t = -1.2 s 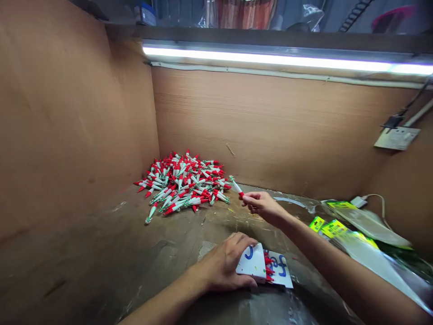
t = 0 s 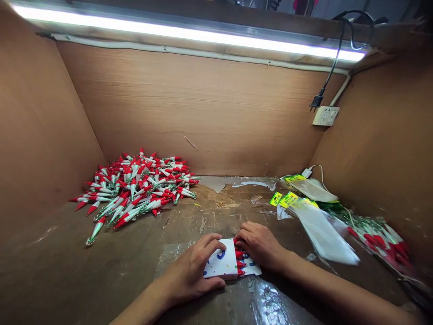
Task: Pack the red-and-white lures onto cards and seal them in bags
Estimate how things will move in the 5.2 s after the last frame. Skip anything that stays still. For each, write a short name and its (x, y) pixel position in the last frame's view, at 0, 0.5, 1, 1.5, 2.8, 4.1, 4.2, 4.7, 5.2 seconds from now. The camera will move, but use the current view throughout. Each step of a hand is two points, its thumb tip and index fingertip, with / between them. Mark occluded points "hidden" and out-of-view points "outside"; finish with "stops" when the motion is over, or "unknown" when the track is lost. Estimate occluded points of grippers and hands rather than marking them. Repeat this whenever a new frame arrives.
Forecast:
white card sleeve with blue lettering and lures: (230, 259) (235, 256) (233, 256) (220, 267) (253, 233) (231, 272) stops
clear plastic bag with yellow-green header: (318, 227) (319, 218) (306, 202) (188, 303) (183, 285) (176, 306) (179, 304) (187, 302) (185, 296)
left hand: (222, 288)/(226, 254) (225, 282)/(231, 245) (221, 259)/(220, 223) (195, 226)/(208, 233) (198, 246)/(205, 239) (204, 254)/(209, 263) (206, 254)/(206, 264) (212, 269)/(220, 260) (222, 266)/(225, 264)
right hand: (237, 244)/(238, 243) (304, 221)/(309, 226) (300, 204)/(296, 203) (219, 253)/(212, 253) (265, 251)/(255, 219) (264, 284)/(234, 242) (266, 284)/(234, 243) (267, 284)/(235, 242) (264, 289)/(234, 243)

